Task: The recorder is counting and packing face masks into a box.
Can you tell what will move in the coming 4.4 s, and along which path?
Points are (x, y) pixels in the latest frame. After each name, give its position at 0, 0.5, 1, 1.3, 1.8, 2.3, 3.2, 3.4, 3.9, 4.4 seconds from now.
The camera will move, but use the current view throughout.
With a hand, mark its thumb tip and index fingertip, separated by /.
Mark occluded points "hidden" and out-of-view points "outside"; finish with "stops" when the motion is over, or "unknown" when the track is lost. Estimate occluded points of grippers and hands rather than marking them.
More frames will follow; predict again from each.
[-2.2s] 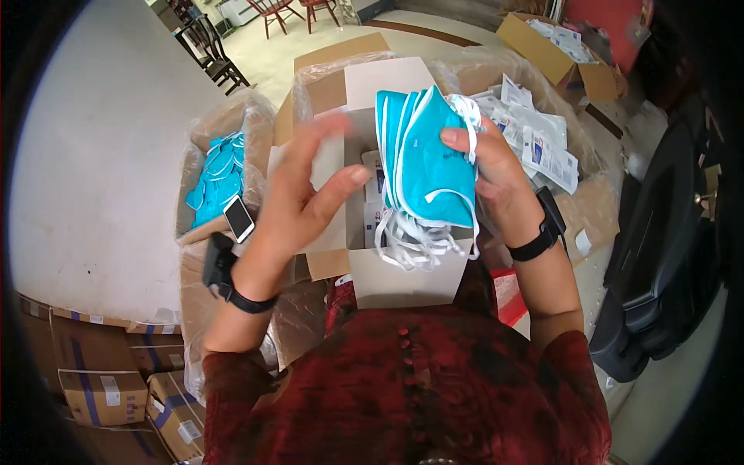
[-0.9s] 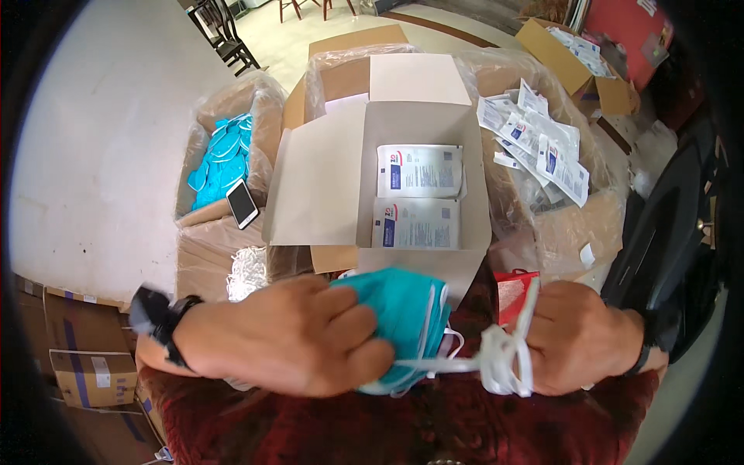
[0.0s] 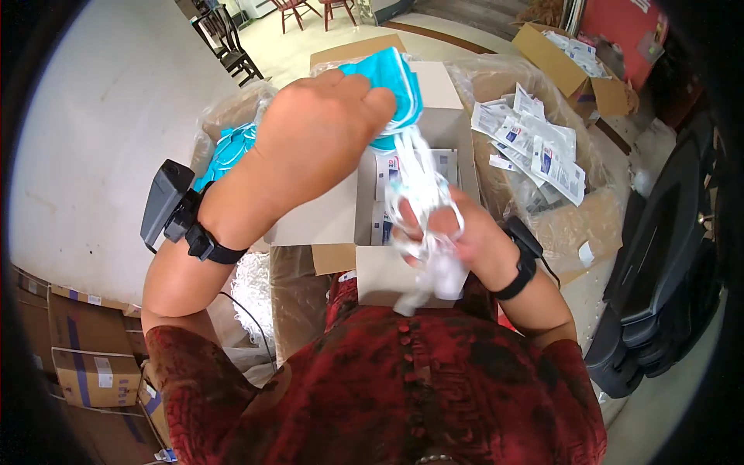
stack of teal face masks: (386, 93) (407, 235) (244, 189) (300, 141) (354, 159) (251, 186) (211, 173) (211, 173) hidden hidden
bundle of white elastic straps: (428, 221) (451, 238) (579, 200) (428, 207) (407, 199) (532, 238) (417, 184) (424, 212) (367, 257) (238, 257)
left hand: (366, 124)/(370, 118) (395, 265)/(397, 240) (238, 210)/(240, 186) (297, 176)/(284, 160) (336, 197)/(339, 175) (248, 186)/(242, 163) (436, 231)/(405, 155) (418, 239)/(419, 177) (347, 256)/(358, 228) (222, 239)/(220, 230)
right hand: (458, 207)/(406, 192) (459, 245)/(454, 227) (569, 216)/(566, 189) (426, 201)/(409, 183) (387, 218)/(380, 198) (519, 247)/(524, 224) (425, 182)/(410, 174) (409, 223)/(394, 199) (355, 279)/(352, 281) (376, 282)/(346, 271)

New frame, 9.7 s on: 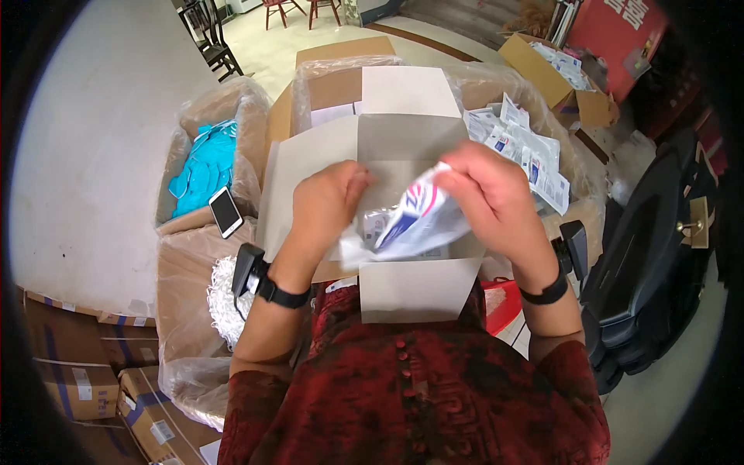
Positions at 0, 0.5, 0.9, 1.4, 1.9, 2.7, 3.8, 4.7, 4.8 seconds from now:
white printed mask packet: (413, 221) (394, 215) (436, 162) (434, 241) (457, 241) (470, 247) (541, 137) (537, 163) (537, 163)
white printed mask packet: (389, 238) (389, 238) (389, 238) (389, 236) (397, 201) (444, 198) (533, 106) (523, 153) (523, 153)
teal folded face mask: hidden hidden (208, 139) (258, 264) (357, 247) (340, 256) (322, 228) (356, 158) (354, 145)
teal folded face mask: hidden hidden hidden hidden hidden hidden (366, 140) (354, 150) (356, 140)
left hand: (369, 173)/(360, 169) (354, 179)/(364, 158) (180, 191)/(179, 179) (225, 181)/(235, 202) (389, 164)/(381, 179) (382, 195)/(386, 177) (326, 139)/(320, 128) (300, 59)/(317, 92) (296, 61)/(316, 90)
right hand: (438, 187)/(442, 185) (369, 149)/(358, 143) (411, 111)/(416, 117) (396, 222)/(400, 211) (411, 180)/(416, 171) (462, 189)/(477, 186) (570, 116)/(567, 114) (379, 209)/(373, 133) (391, 197)/(390, 125)

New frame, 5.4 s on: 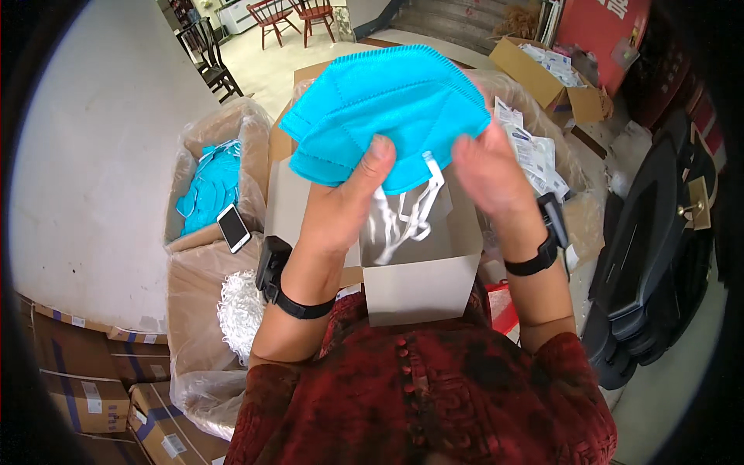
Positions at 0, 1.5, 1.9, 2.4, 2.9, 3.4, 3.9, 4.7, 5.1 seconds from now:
teal folded face mask: (378, 134) (316, 90) (274, 79) (280, 175) (386, 303) (365, 311) (380, 299) (383, 308) (387, 294)
teal folded face mask: (389, 110) (323, 79) (279, 73) (289, 165) (394, 297) (374, 304) (388, 292) (389, 303) (394, 287)
small bunch of white elastic straps: (407, 215) (390, 176) (373, 177) (406, 227) (407, 256) (406, 265) (409, 252) stops
left hand: (396, 141)/(389, 99) (295, 78)/(354, 74) (249, 79)/(307, 73) (281, 159)/(317, 144) (362, 288)/(386, 253) (345, 295)/(357, 261) (358, 290)/(370, 253) (350, 284)/(365, 258) (364, 277)/(380, 241)
right hand: (433, 144)/(421, 94) (384, 250)/(358, 234) (404, 235)/(391, 249) (428, 238)/(426, 246) (408, 274)/(401, 257) (440, 278)/(445, 269) (438, 260)/(443, 251) (474, 256)/(459, 243) (449, 230)/(429, 212)

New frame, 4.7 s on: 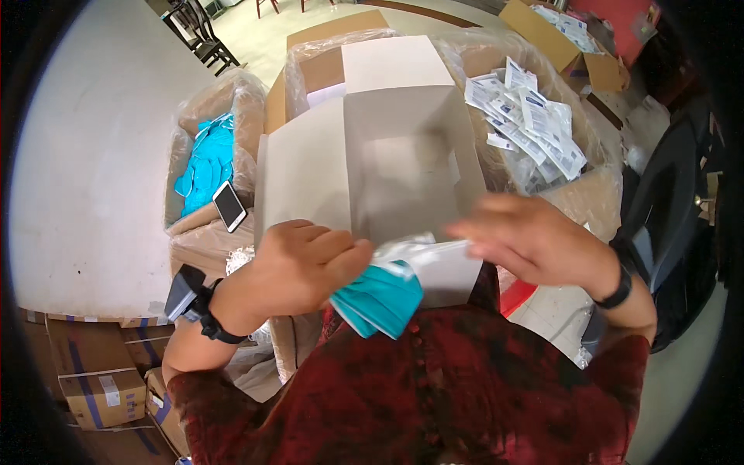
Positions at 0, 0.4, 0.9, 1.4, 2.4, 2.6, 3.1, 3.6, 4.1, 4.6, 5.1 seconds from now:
teal folded face mask: (374, 302) (377, 288) (381, 300) (387, 304) (356, 288) (319, 294) (226, 217) (345, 246) (373, 268) (383, 275) (187, 187)
teal folded face mask: (381, 296) (386, 281) (389, 293) (394, 297) (362, 282) (326, 288) (228, 215) (351, 241) (381, 262) (391, 268) (190, 185)
small bunch of white elastic straps: (405, 249) (402, 245) (409, 257) (412, 263) (393, 250) (392, 269) (232, 172) (365, 197) (389, 210) (394, 210) (142, 185)
left hand: (339, 274)/(353, 247) (353, 268)/(369, 229) (347, 267)/(383, 238) (353, 268)/(392, 248) (325, 259)/(340, 233) (295, 258)/(294, 242) (216, 220)/(208, 204) (329, 225)/(322, 197) (349, 242)/(354, 214) (353, 246)/(362, 225) (168, 193)/(160, 177)
right hand: (479, 250)/(462, 232) (451, 218)/(427, 195) (419, 250)/(402, 234) (425, 246)/(410, 249) (452, 264)/(458, 249) (495, 298)/(501, 283) (573, 291)/(581, 283) (459, 194)/(452, 206) (414, 241)/(406, 221) (406, 236)/(404, 228) (601, 231)/(595, 246)

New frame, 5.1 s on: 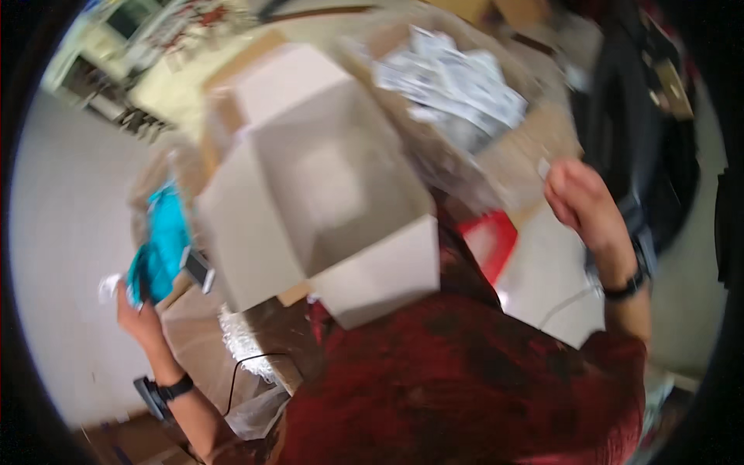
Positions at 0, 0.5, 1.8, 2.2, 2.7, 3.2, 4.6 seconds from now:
teal folded face mask: (149, 273) (268, 250) (309, 185) (327, 252) (363, 339) (247, 209) (362, 337)
teal folded face mask: (151, 271) (280, 246) (306, 176) (327, 250) (364, 337) (254, 206) (360, 335)
small bunch of white elastic straps: (112, 287) (258, 198) (329, 242) (341, 233) (397, 367) (379, 166) (373, 380)
left hand: (136, 285)/(123, 274) (256, 237)/(247, 230) (286, 222)/(294, 180) (308, 258)/(306, 238) (338, 375)/(338, 357) (231, 241)/(238, 230) (364, 347)/(357, 319)
right hand: (556, 176)/(554, 193) (553, 225)/(538, 232) (374, 134)/(312, 163) (350, 255)/(331, 243) (412, 393)/(413, 376) (368, 154)/(342, 142) (390, 402)/(384, 384)

